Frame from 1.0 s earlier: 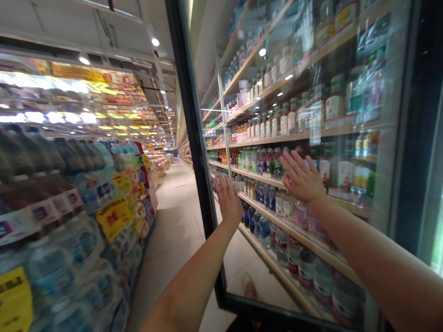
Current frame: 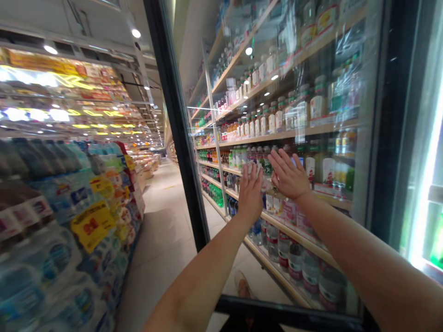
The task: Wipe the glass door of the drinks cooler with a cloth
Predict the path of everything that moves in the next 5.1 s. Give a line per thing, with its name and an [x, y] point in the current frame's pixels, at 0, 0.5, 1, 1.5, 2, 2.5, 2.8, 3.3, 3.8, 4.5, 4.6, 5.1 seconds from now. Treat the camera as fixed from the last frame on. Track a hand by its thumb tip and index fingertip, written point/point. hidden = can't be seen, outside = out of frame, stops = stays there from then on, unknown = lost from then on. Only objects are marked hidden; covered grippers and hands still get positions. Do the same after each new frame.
small whitish cloth: [253, 179] [256, 174] [257, 169] [259, 189] [252, 186] [260, 183] [272, 194] [304, 186] [293, 186] [243, 180] [241, 186] [253, 198]
left hand: [258, 188]/[263, 172] [259, 185]/[267, 169] [256, 178]/[256, 159] [236, 180]/[232, 165] [236, 182]/[232, 167] stops
right hand: [273, 173]/[268, 156] [273, 172]/[267, 155] [261, 185]/[253, 167] [258, 202]/[256, 198] [259, 197]/[241, 189] [261, 196]/[247, 185] [274, 201]/[263, 190] [298, 198]/[293, 184] [287, 199]/[280, 187] [246, 192]/[232, 182] [244, 197]/[229, 188] [261, 205]/[244, 199]

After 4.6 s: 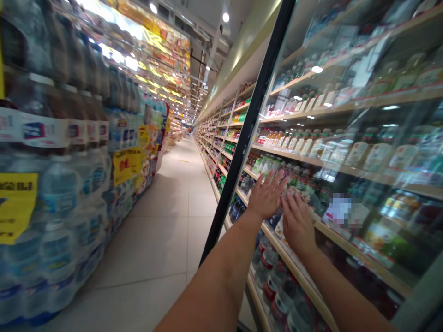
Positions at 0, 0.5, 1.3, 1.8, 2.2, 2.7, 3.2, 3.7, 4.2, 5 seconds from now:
small whitish cloth: [293, 199] [299, 218] [360, 245] [356, 237] [319, 217] [303, 200] [280, 162] [322, 147] [316, 181] [361, 177]
left hand: [282, 194]/[288, 178] [280, 193]/[287, 177] [278, 191]/[287, 176] [277, 192]/[286, 176] [279, 193]/[286, 177] [276, 201]/[282, 186] [278, 209]/[280, 195] [276, 208]/[283, 192] [306, 145]/[307, 126] [309, 147]/[306, 128]
right hand: [288, 211]/[284, 195] [303, 229]/[293, 215] [351, 256]/[348, 239] [354, 249]/[344, 232] [322, 232]/[313, 214] [303, 212]/[292, 195] [276, 177]/[264, 166] [310, 160]/[302, 143] [310, 195]/[303, 176] [336, 194]/[339, 171]

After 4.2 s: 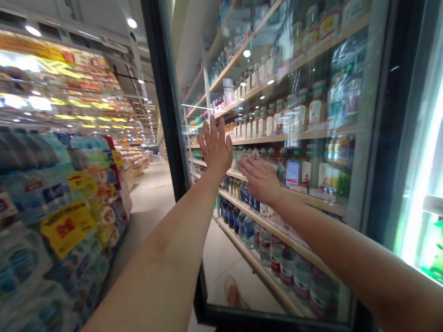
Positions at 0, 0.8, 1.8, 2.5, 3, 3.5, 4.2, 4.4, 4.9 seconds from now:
small whitish cloth: [249, 165] [277, 147] [278, 155] [269, 127] [277, 115] [283, 137] [298, 131] [288, 150] [277, 146]
right hand: [250, 179]/[236, 166] [268, 169]/[260, 149] [276, 172]/[262, 156] [260, 146]/[249, 128] [266, 137]/[259, 117] [277, 157]/[265, 139] [292, 152]/[281, 133] [285, 164]/[273, 146] [275, 163]/[259, 148]

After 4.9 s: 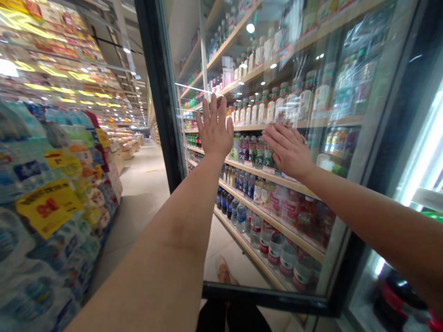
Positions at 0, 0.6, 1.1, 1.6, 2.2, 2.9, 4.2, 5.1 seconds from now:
small whitish cloth: [280, 130] [286, 122] [289, 106] [292, 99] [257, 119] [272, 111] [268, 117] [262, 115]
right hand: [276, 149]/[261, 131] [278, 141]/[265, 121] [277, 128]/[268, 105] [278, 123]/[272, 98] [254, 136]/[239, 119] [264, 132]/[253, 108] [260, 136]/[250, 117] [253, 140]/[242, 120]

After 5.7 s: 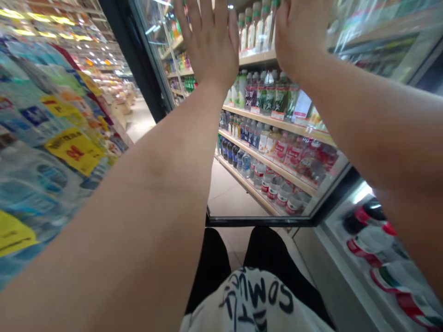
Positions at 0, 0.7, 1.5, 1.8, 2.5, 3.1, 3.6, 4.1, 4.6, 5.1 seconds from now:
small whitish cloth: [313, 3] outside outside outside [273, 28] [311, 5] [294, 21] [299, 27] [306, 36] [319, 38]
left hand: [230, 16]/outside [232, 39]/outside [229, 41]/outside [230, 42]/outside [228, 45]/outside [231, 44]/outside [228, 46]/outside [237, 52]/outside [229, 48]/[223, 3] [231, 49]/[225, 1]
right hand: [284, 7]/outside [326, 39]/outside [281, 17]/outside [276, 40]/outside [260, 68]/[247, 30] [282, 52]/outside [272, 58]/[271, 12] [276, 61]/[279, 16] [285, 64]/[297, 18] [298, 66]/[302, 20]

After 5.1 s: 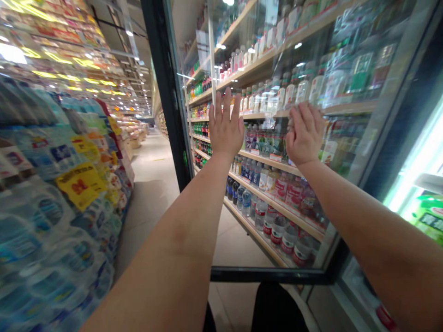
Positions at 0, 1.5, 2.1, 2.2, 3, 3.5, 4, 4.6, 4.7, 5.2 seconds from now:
small whitish cloth: [305, 115] [316, 124] [291, 135] [285, 136] [311, 133] [314, 138] [324, 121] [288, 103] [271, 129] [278, 123]
right hand: [292, 129]/[292, 106] [298, 137]/[306, 112] [277, 154]/[273, 134] [272, 159]/[264, 142] [301, 153]/[294, 136] [297, 163]/[290, 148] [310, 138]/[310, 117] [275, 131]/[269, 107] [268, 154]/[252, 142] [268, 147]/[257, 129]

